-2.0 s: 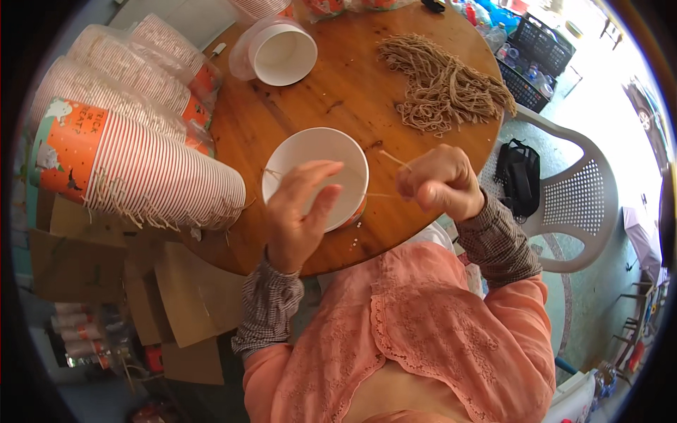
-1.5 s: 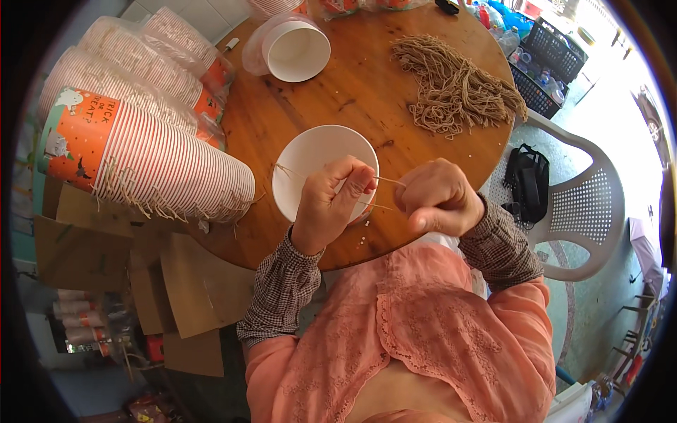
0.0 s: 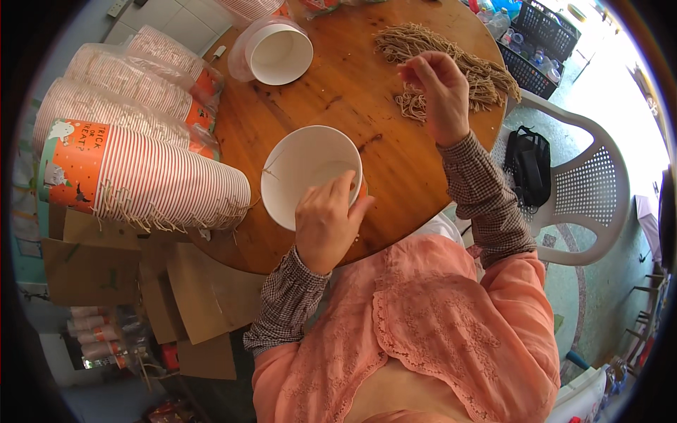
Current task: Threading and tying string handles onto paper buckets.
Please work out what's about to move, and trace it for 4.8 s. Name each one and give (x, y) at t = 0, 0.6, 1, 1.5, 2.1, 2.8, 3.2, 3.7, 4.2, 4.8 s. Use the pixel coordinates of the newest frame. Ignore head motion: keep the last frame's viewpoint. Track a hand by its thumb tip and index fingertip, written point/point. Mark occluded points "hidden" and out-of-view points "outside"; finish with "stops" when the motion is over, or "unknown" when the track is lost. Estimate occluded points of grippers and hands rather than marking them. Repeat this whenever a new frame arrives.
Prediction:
orange Halloween paper bucket: (312, 177) (314, 161) (314, 160) (317, 151) stops
piece of twine: (379, 122) (350, 137) (350, 137) (363, 135) (340, 153) (332, 160) (326, 151) (321, 147) (328, 162) (319, 163)
left hand: (370, 198)/(356, 177) (312, 189)/(313, 164) (319, 188)/(317, 161) (334, 185)/(333, 179) (342, 190)/(337, 187) (328, 174)/(323, 168) (328, 180)/(330, 181) (317, 179)/(327, 184) (322, 181)/(325, 182) (300, 168)/(306, 168)
right hand: (419, 58)/(416, 59) (341, 183)/(346, 178) (340, 183)/(347, 175) (367, 170)/(363, 156) (333, 152)/(332, 140) (329, 160)/(330, 156) (331, 151)/(337, 150) (350, 157)/(340, 151) (339, 159)/(338, 154) (341, 154)/(341, 147)

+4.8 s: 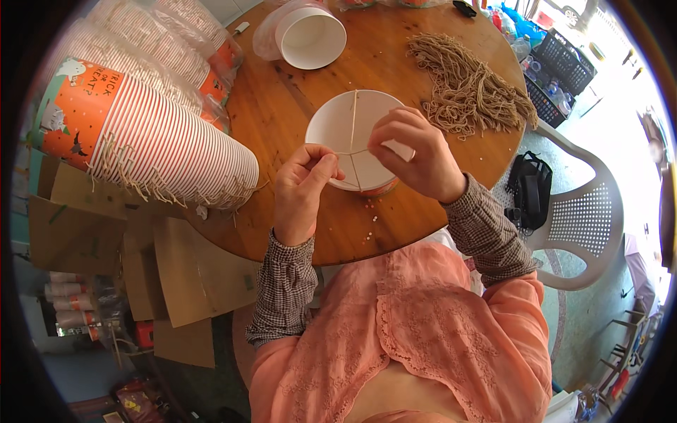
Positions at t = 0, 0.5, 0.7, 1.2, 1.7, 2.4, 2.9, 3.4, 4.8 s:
orange Halloween paper bucket: (359, 141) (381, 144) (378, 145) (374, 149) (372, 149) (371, 150) (372, 151) (364, 155) (382, 165)
piece of twine: (352, 153) (360, 158) (367, 159) (359, 161) (356, 163) (352, 165) (346, 171) (351, 173) (417, 109)
left hand: (330, 156)/(335, 157) (359, 164)/(364, 155) (358, 164)/(363, 157) (347, 160)/(353, 154) (348, 165)/(337, 148) (342, 168)/(345, 161) (332, 168)/(346, 167) (345, 179)/(345, 169) (363, 205)/(358, 206)
right hand: (378, 149)/(379, 141) (364, 160)/(360, 154) (368, 157)/(363, 150) (364, 162)/(364, 159) (364, 166)/(369, 158) (360, 168)/(361, 158) (355, 173)/(350, 161) (362, 167)/(359, 159) (423, 83)/(429, 77)

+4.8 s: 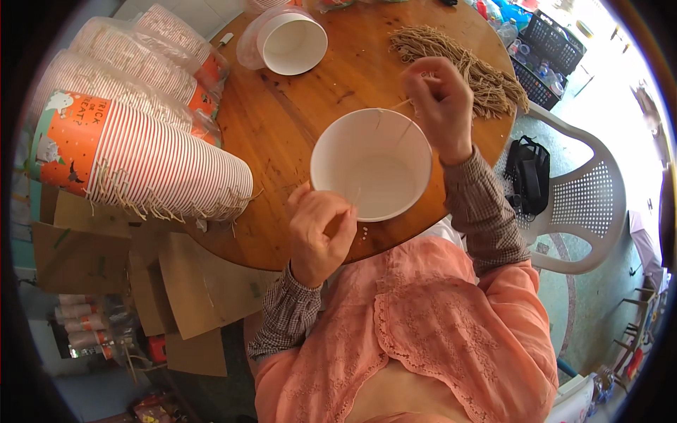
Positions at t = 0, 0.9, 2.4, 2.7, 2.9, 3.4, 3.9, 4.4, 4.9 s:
orange Halloween paper bucket: (371, 165) (331, 125) (71, 148) (79, 139) (68, 145) stops
orange Halloween paper bucket: (294, 47) (294, 47) (294, 47) (294, 47) (294, 47) (294, 47) (281, 60) (287, 61) (297, 80)
short stack of paper buckets in plastic sleeve: (277, 36) (277, 36) (277, 36) (277, 36) (277, 36) (277, 36) (281, 36) (282, 39) (282, 51)
left hand: (353, 208)/(348, 209) (371, 155)/(363, 149) unknown
right hand: (403, 78)/(409, 72) (377, 233)/(365, 220) (399, 205)/(394, 200) (402, 206)/(396, 200) (396, 209)/(390, 200) (387, 134)/(380, 133) (360, 133)/(355, 130) (364, 102)/(362, 91) (329, 71)/(340, 65)

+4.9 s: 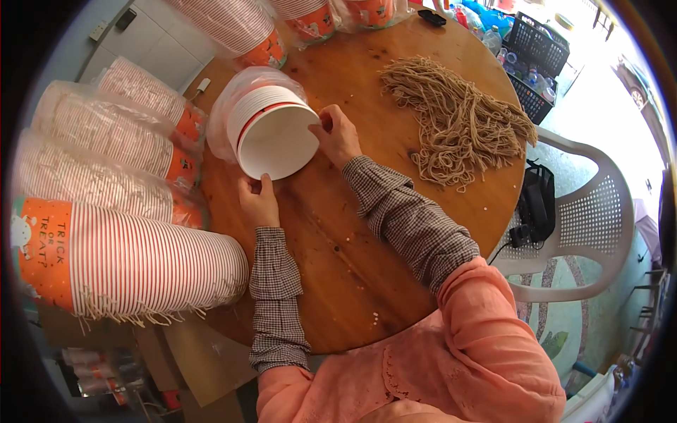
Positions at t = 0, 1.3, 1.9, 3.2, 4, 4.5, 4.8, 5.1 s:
orange Halloween paper bucket: (278, 142) (267, 168) (272, 180) stops
piece of twine: hidden (422, 124) (331, 202) (343, 208) (338, 217) (374, 183) stops
left hand: (265, 174)/(258, 177) (252, 210)/(233, 199) (318, 223)/(331, 216) (336, 220)/(345, 226) (320, 212)/(339, 229) (334, 217)/(331, 226) (333, 220)/(329, 221) (335, 222)/(329, 221)
right hand: (313, 127)/(324, 118) (423, 109)/(428, 107) (341, 200)/(333, 203) (353, 214)/(350, 210) (344, 216)/(342, 218) (341, 227)/(339, 224) (340, 220)/(343, 220) (341, 221)/(340, 219)

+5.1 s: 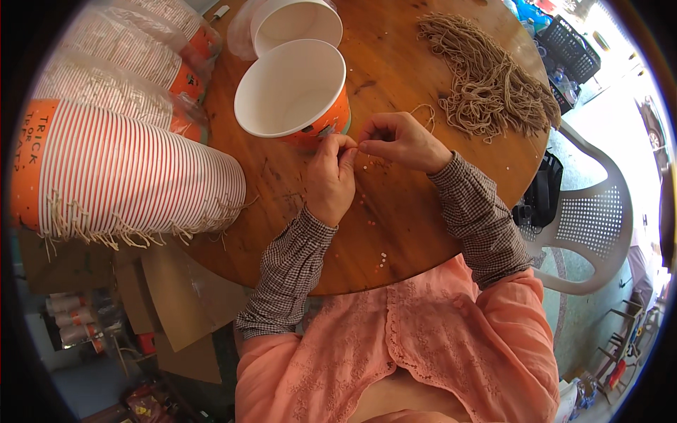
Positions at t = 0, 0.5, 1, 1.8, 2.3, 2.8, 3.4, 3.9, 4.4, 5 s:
orange Halloween paper bucket: (294, 93) (294, 93) (294, 93) (331, 90) (358, 94) (330, 91) (325, 87) (319, 90) (330, 80) (331, 82)
piece of twine: (410, 113) (412, 113) (423, 110) (396, 124) (406, 132) (382, 147) (382, 142) (380, 140) (373, 138) (377, 145)
left hand: (356, 148)/(350, 145) (353, 144)/(350, 141) (302, 146)/(296, 122) (315, 139)/(315, 129) (316, 141)/(321, 132) (315, 140)/(315, 129) (332, 146)/(326, 127) (343, 149)/(340, 133) (330, 143)/(324, 142) (317, 142)/(300, 120)
right hand: (365, 146)/(363, 145) (363, 147)/(364, 150) (370, 131)/(371, 132) (338, 176)/(334, 170) (335, 186)/(332, 180) (351, 143)/(354, 135) (355, 143)/(356, 141) (352, 143)/(352, 137) (355, 142)/(358, 134) (348, 143)/(345, 128)

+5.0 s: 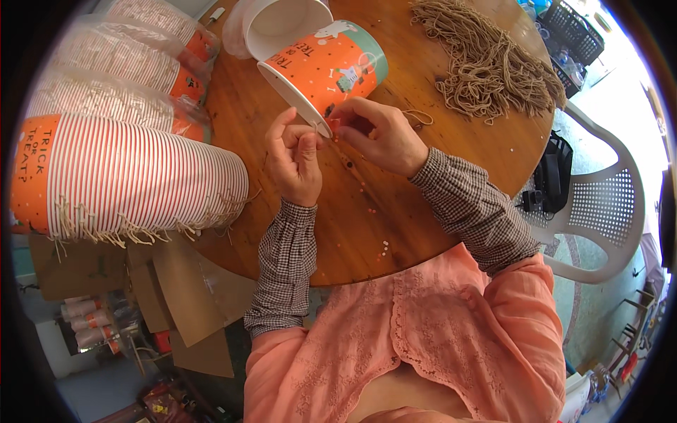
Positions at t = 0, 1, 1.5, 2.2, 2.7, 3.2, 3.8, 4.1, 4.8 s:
orange Halloween paper bucket: (324, 72) (327, 67) (315, 69) (291, 71) (296, 74) (295, 77) (290, 82) (298, 80) (288, 84)
piece of twine: (372, 131) (367, 122) (344, 111) (341, 110) (355, 119) (353, 116) (351, 95) (343, 112) (381, 144)
left hand: (311, 132)/(294, 112) (336, 125)/(333, 121) (324, 114)/(319, 111) (331, 112)/(328, 107) (328, 115)/(331, 112) (333, 116)/(335, 113) (336, 117)/(333, 116) (328, 114)/(335, 112) (354, 117)/(357, 110)
right hand: (343, 131)/(338, 116) (343, 113)/(350, 114) (353, 117)/(346, 105) (359, 117)/(354, 111) (363, 87)/(356, 87) (355, 106)/(354, 100) (370, 95)/(374, 89) (358, 127)/(354, 120) (364, 113)/(365, 108)

